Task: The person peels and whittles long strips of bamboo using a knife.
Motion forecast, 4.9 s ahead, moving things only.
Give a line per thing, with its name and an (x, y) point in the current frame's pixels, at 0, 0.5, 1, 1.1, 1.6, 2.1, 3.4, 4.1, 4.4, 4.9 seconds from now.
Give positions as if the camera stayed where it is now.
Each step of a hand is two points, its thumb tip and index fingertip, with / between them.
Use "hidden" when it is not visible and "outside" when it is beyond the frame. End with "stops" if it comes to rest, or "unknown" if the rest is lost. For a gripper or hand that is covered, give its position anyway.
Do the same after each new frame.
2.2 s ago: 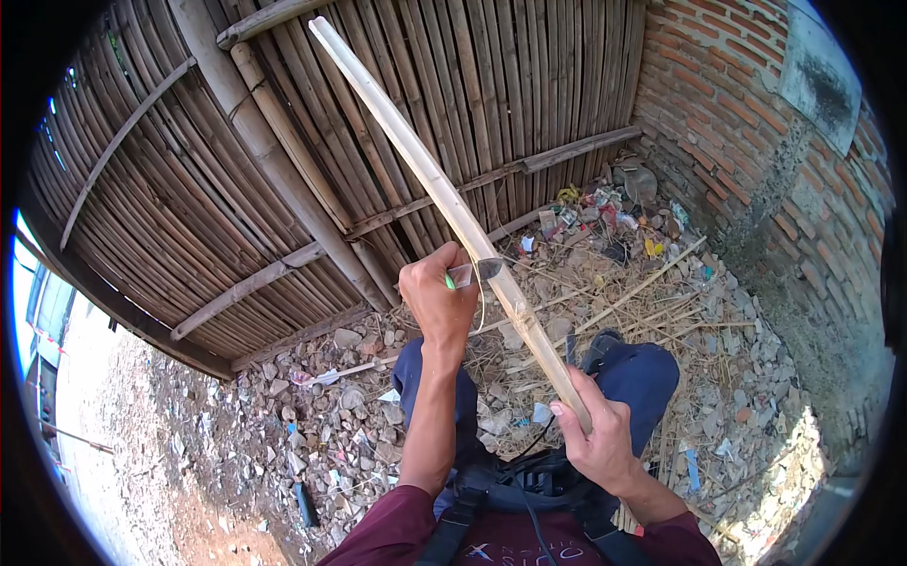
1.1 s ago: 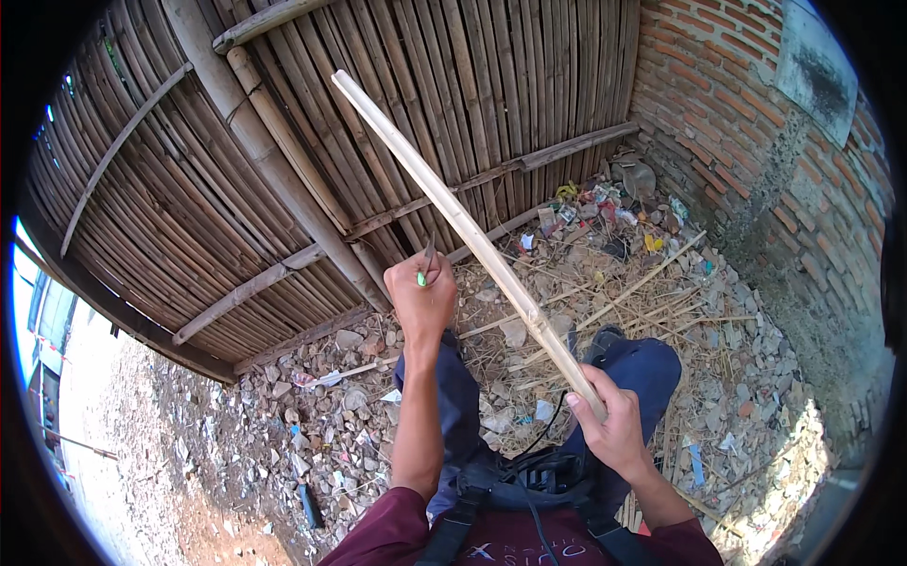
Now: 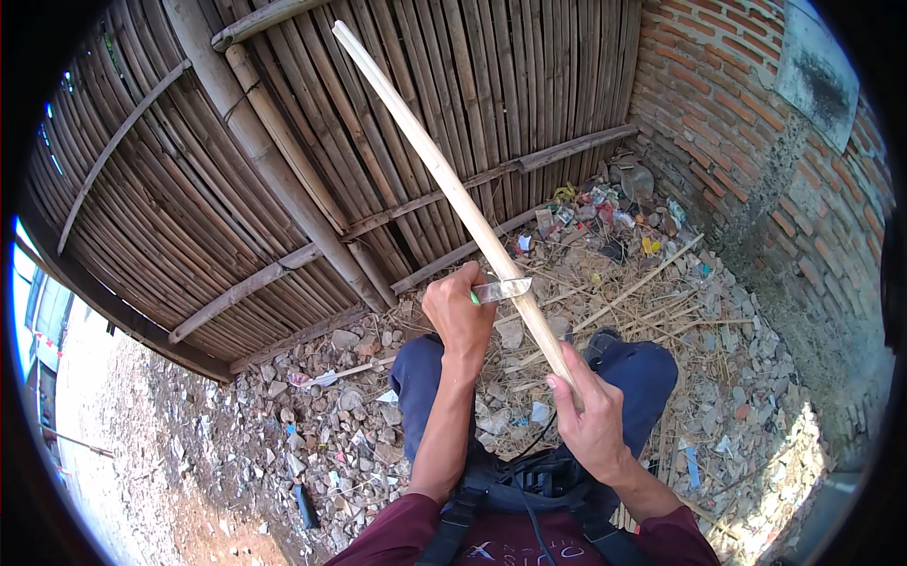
long bamboo strip: (502, 265) (508, 287) (504, 300) (513, 283) (486, 262) (485, 267) (503, 257) (506, 252) (508, 252) (516, 268)
knife with green handle: (490, 293) (471, 270) (400, 248) (424, 268) (483, 293) (488, 302) (499, 293) (499, 286) (499, 285) (393, 266)
left hand: (488, 285)/(479, 276) (466, 263)/(465, 258) (402, 245)/(398, 262) (431, 262)/(423, 283) (477, 299)/(480, 289) (482, 299)/(479, 308) (487, 280)/(484, 284) (485, 278)/(481, 280) (482, 276)/(480, 278) (404, 269)/(400, 283)
right hand: (554, 380)/(564, 344) (552, 397)/(561, 362) (564, 407)/(567, 376) (570, 388)/(575, 356) (561, 374)/(567, 332) (554, 370)/(563, 334) (559, 375)/(570, 340) (558, 375)/(570, 337) (556, 375)/(569, 337) (567, 388)/(578, 354)

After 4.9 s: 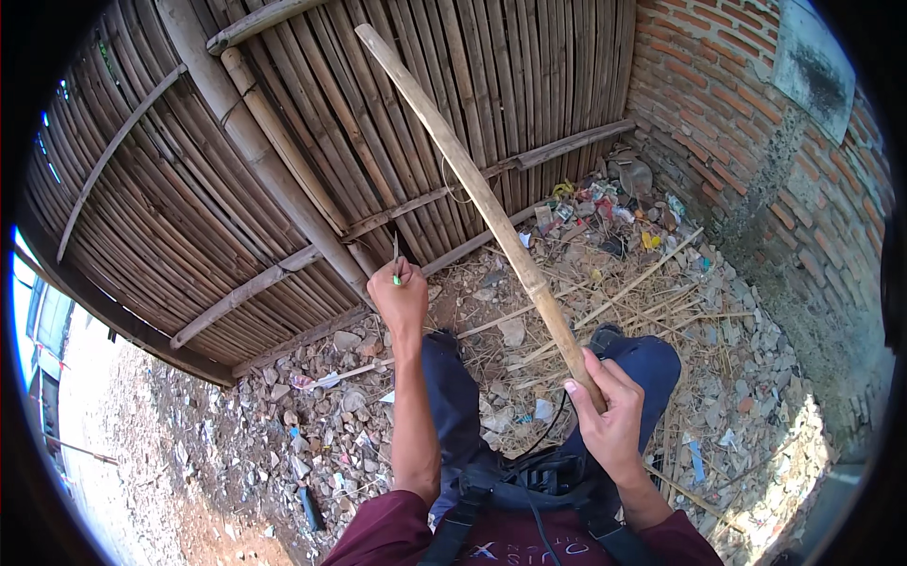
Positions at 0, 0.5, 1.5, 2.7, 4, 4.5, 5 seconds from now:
long bamboo strip: (522, 265) (487, 272) (508, 303) (532, 307) (525, 292) (527, 287) (533, 281)
knife with green handle: (397, 265) (475, 297) (428, 236) (429, 264) (502, 317) (502, 311) (508, 312)
left hand: (409, 267)/(405, 282) (469, 291)/(470, 292) (425, 232)/(418, 232) (462, 241)/(478, 269) (500, 306)/(492, 309) (489, 295)/(487, 302) (492, 278)/(489, 300)
right hand: (573, 384)/(584, 350) (555, 384)/(562, 347) (574, 425)/(584, 391) (612, 402)/(585, 399) (581, 378)/(578, 330) (575, 379)/(575, 330) (581, 382)/(585, 334)

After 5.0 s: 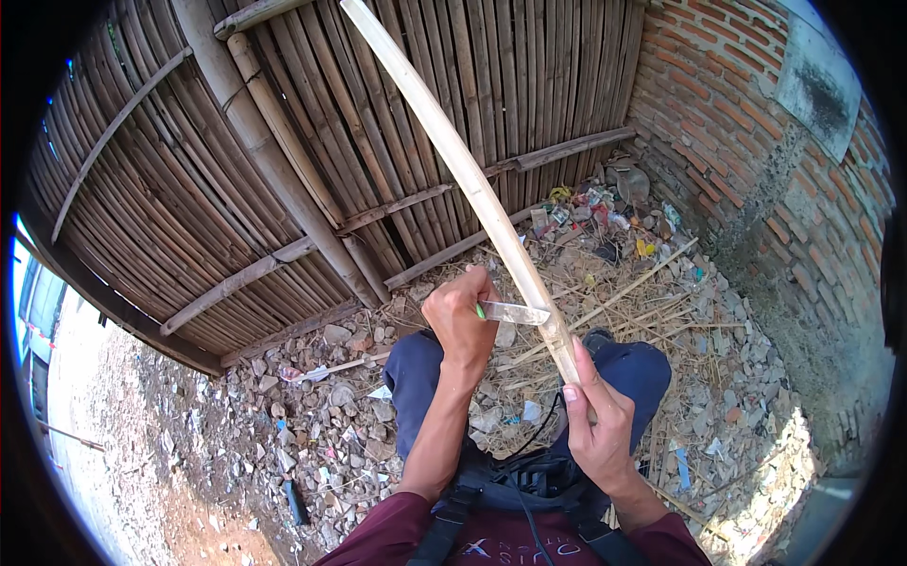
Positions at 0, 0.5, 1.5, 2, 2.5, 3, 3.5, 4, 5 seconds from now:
long bamboo strip: (527, 282) (527, 328) (533, 306) (510, 340) (538, 298) (528, 272) (523, 280) (519, 279) (518, 324)
knife with green handle: (500, 311) (441, 248) (487, 282) (397, 208) (406, 250) (506, 302) (510, 305) (504, 300) (435, 240)
left hand: (485, 277)/(481, 299) (437, 245)/(435, 245) (480, 272)/(476, 277) (407, 212)/(403, 221) (433, 244)/(417, 270) (498, 294)/(496, 294) (502, 302)/(507, 291) (499, 288)/(503, 277) (442, 228)/(433, 238)
right hand: (572, 384)/(578, 336) (570, 419)/(572, 378) (576, 387)/(577, 342) (568, 423)/(571, 381) (588, 395)/(592, 357) (583, 382)/(588, 340) (572, 378)/(580, 341) (568, 382)/(577, 348) (562, 418)/(571, 387)

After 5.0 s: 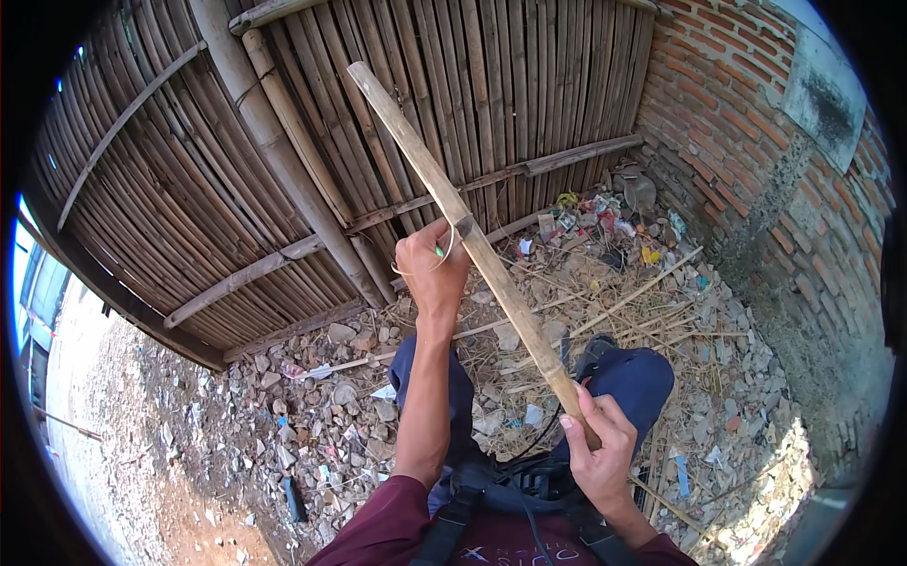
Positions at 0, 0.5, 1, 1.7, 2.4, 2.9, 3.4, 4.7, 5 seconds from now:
long bamboo strip: (527, 325) (539, 335) (623, 306) (589, 243) (560, 271) (553, 269) (550, 257) stops
knife with green handle: (448, 241) (352, 208) (479, 246) (527, 246) (518, 242) (508, 237) (512, 241) (531, 261) (529, 265)
left hand: (455, 229)/(446, 238) (369, 211)/(361, 225) (492, 253)/(480, 267) (521, 236)/(533, 250) (533, 243)/(535, 257) (530, 244)/(528, 251) (530, 250)/(530, 249) (536, 266)/(525, 277) (533, 268)/(525, 274)
right hand: (568, 419)/(578, 389) (611, 446)/(617, 418) (646, 357)/(618, 351) (601, 249)/(578, 248) (571, 279)/(556, 269) (570, 277)/(551, 268) (569, 277)/(556, 274) (571, 284)/(569, 268) (570, 288)/(566, 274)

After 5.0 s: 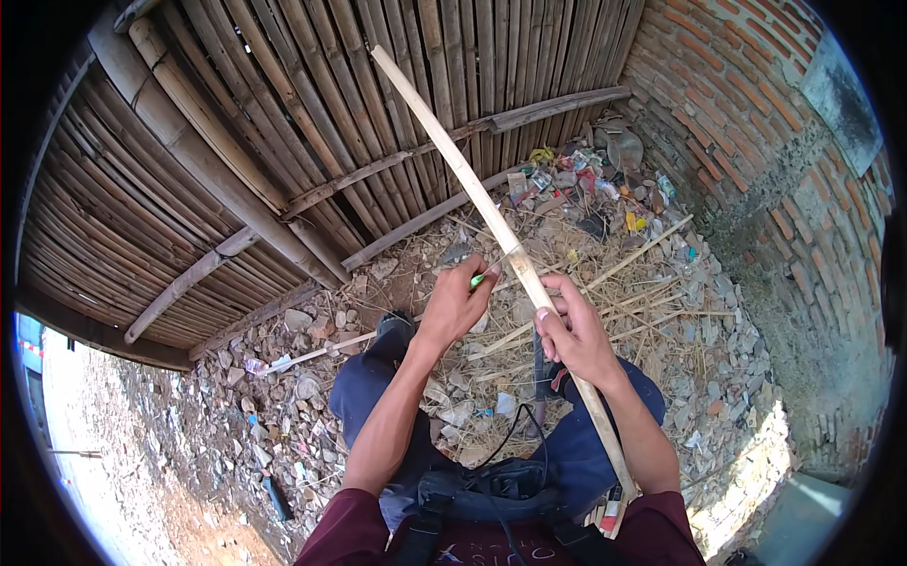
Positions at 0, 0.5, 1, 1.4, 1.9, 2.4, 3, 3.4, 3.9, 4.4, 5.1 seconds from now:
long bamboo strip: (522, 265) (518, 270) (524, 269) (526, 265) (528, 256) (523, 273) (526, 262) (518, 265) (522, 275) (523, 287) (525, 273)
knife with green handle: (489, 270) (501, 277) (510, 274) (514, 271) (518, 263) (488, 220) (498, 250) (493, 241) (473, 200) (394, 212) (484, 240)
left hand: (494, 275)/(483, 281) (493, 284)/(491, 283) (498, 279)/(503, 268) (496, 279)/(498, 269) (499, 271)/(497, 265) (475, 239)/(476, 229) (478, 262)/(484, 256) (474, 253)/(478, 244) (454, 225)/(455, 219) (417, 211)/(399, 228) (471, 253)/(471, 249)
right hand: (542, 313)/(537, 290) (539, 320)/(524, 307) (543, 315)/(531, 316) (540, 312)/(531, 315) (540, 308)/(531, 311) (535, 325)/(528, 328) (536, 307)/(526, 312) (529, 315)/(519, 320) (534, 328)/(525, 334) (548, 322)/(528, 340) (539, 317)/(526, 294)

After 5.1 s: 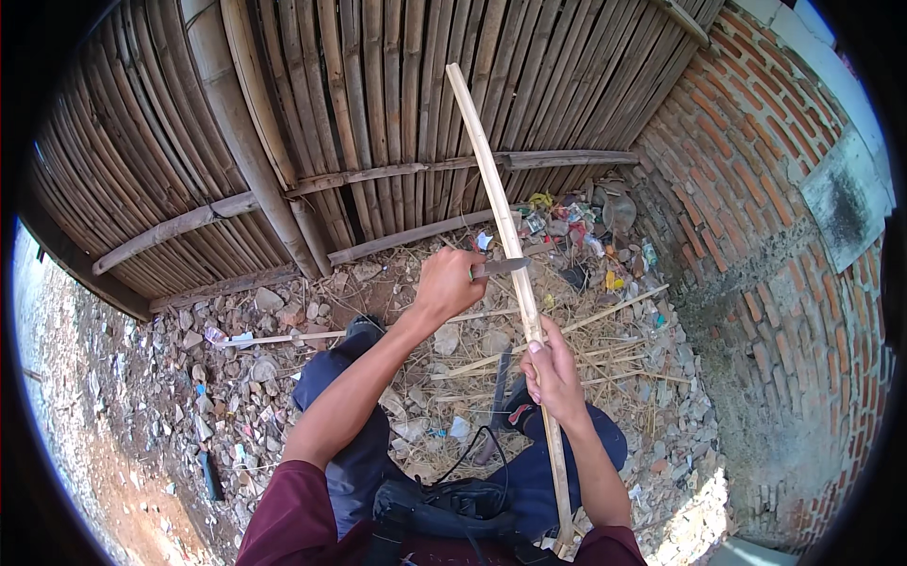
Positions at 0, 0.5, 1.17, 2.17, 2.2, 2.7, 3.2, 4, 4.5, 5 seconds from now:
long bamboo strip: (527, 306) (523, 304) (538, 308) (536, 303) (536, 302) (542, 303) (517, 311) (517, 323) (533, 359) (520, 337)
knife with green handle: (492, 267) (497, 273) (518, 295) (513, 289) (513, 288) (520, 285) (483, 226) (478, 223) (390, 185) (490, 289)
left hand: (477, 276)/(477, 273) (485, 278)/(488, 275) (501, 307)/(504, 304) (491, 293)/(497, 289) (491, 293)/(496, 289) (495, 293)/(497, 285) (466, 240)/(465, 242) (450, 238)/(451, 230) (387, 207)/(386, 207) (465, 298)/(470, 295)
right hand: (533, 347)/(523, 324) (535, 350)/(525, 316) (544, 329)/(525, 307) (535, 341)/(538, 309) (534, 341)/(539, 309) (538, 343)/(549, 308) (520, 362)/(527, 327) (522, 377)/(527, 342) (555, 461)/(561, 423) (528, 405)/(515, 374)

